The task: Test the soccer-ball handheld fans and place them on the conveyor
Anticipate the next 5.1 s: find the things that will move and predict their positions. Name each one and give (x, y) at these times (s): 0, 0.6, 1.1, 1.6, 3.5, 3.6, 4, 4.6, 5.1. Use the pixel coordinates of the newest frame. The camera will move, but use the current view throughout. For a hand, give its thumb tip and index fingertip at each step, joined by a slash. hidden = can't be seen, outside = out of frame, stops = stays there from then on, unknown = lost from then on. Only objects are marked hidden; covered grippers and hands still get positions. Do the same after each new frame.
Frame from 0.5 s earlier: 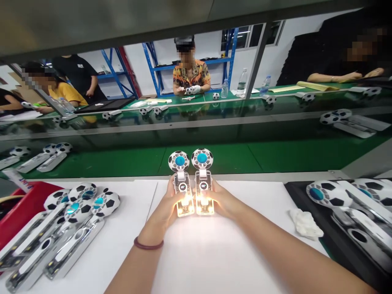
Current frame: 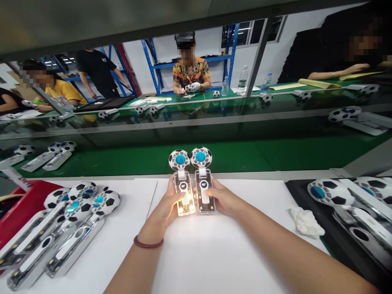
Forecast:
soccer-ball handheld fan: (183, 182) (182, 182) (182, 182) (182, 182) (183, 139) (185, 139) (269, 140) stops
soccer-ball handheld fan: (203, 180) (203, 180) (204, 180) (204, 180) (208, 174) (209, 172) (206, 178) stops
left hand: (188, 191)/(181, 171) (187, 193)/(182, 175) (188, 192)/(181, 174) (189, 194)/(181, 175) (179, 131)/(177, 131) (181, 135)/(179, 136) (193, 175)/(191, 171) (205, 185)/(204, 175) (209, 189)/(202, 174)
right hand: (202, 192)/(198, 174) (204, 194)/(199, 175) (206, 193)/(200, 174) (205, 192)/(200, 175) (212, 183)/(205, 169) (211, 184)/(206, 169) (208, 189)/(202, 173) (206, 189)/(201, 175) (207, 178)/(200, 173)

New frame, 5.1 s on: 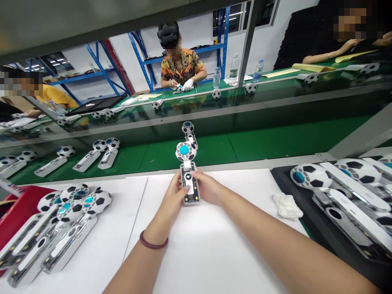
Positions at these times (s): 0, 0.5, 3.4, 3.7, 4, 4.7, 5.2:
soccer-ball handheld fan: (90, 155) (90, 155) (90, 155) (90, 155) (125, 151) hidden hidden
soccer-ball handheld fan: (109, 154) (109, 154) (109, 154) (109, 154) (143, 148) hidden hidden
left hand: (191, 182)/(187, 168) (192, 185)/(187, 169) (182, 178)/(185, 175) (158, 151)/(148, 152) (155, 152)/(148, 150) (181, 180)/(173, 158) (146, 173)/(154, 164)

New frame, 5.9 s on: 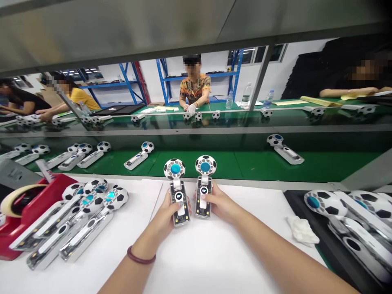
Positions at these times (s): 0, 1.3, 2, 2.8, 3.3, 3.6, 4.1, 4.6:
soccer-ball handheld fan: (178, 193) (181, 192) (182, 193) (144, 205) (161, 172) (167, 162) (173, 150) (178, 153)
soccer-ball handheld fan: (204, 186) (203, 188) (202, 189) (220, 201) (247, 169) (253, 161) (259, 154) (280, 159)
soccer-ball handheld fan: (139, 155) (139, 155) (139, 155) (139, 155) (139, 155) (139, 155) (139, 155) (196, 154)
left hand: (184, 201)/(180, 191) (186, 202)/(180, 188) (188, 205)/(181, 189) (163, 210)/(167, 187) unknown
right hand: (200, 195)/(202, 182) (200, 199)/(199, 184) (200, 204)/(199, 183) (213, 192)/(206, 175) unknown

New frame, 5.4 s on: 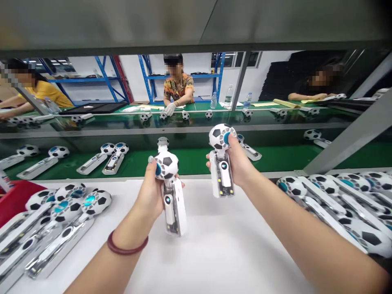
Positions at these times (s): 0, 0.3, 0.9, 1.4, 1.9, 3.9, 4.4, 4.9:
soccer-ball handheld fan: (170, 192) (170, 185) (174, 188) (175, 188) (178, 188) hidden (125, 158) (121, 144)
soccer-ball handheld fan: (222, 160) (214, 183) (202, 175) (203, 175) (204, 175) (245, 171) (247, 149) (248, 135)
left hand: (153, 155)/(174, 168) (169, 176)/(165, 168) (180, 196)/(174, 183) (182, 197)/(176, 184) (182, 199)/(176, 183) (174, 242)/(169, 193) unknown
right hand: (231, 131)/(211, 147) (213, 180)/(205, 170) (198, 189)/(199, 179) (199, 187)/(200, 180) (199, 187)/(201, 180) (231, 210)/(216, 183) unknown

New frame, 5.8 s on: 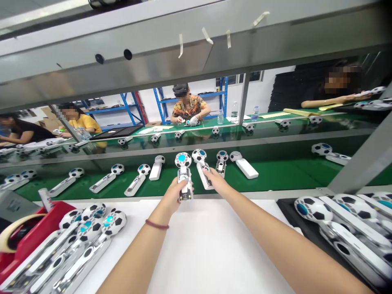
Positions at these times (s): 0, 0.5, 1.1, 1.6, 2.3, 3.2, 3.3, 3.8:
soccer-ball handheld fan: (184, 176) (190, 218) (199, 215) (201, 216) (200, 216) (203, 219) stops
soccer-ball handheld fan: (203, 169) (226, 209) (221, 209) (220, 210) (220, 211) (220, 211) (221, 210) (220, 214)
left hand: (188, 176)/(187, 178) (190, 198)/(191, 197) (202, 226)/(196, 211) (204, 228)/(196, 211) (203, 228)/(196, 211) (205, 231)/(198, 214) stops
right hand: (202, 169)/(202, 171) (224, 200)/(220, 184) (219, 228)/(215, 213) (218, 229)/(214, 209) (217, 227)/(214, 208) (218, 232)/(215, 211) (220, 230)/(215, 211) (220, 234)/(215, 210)

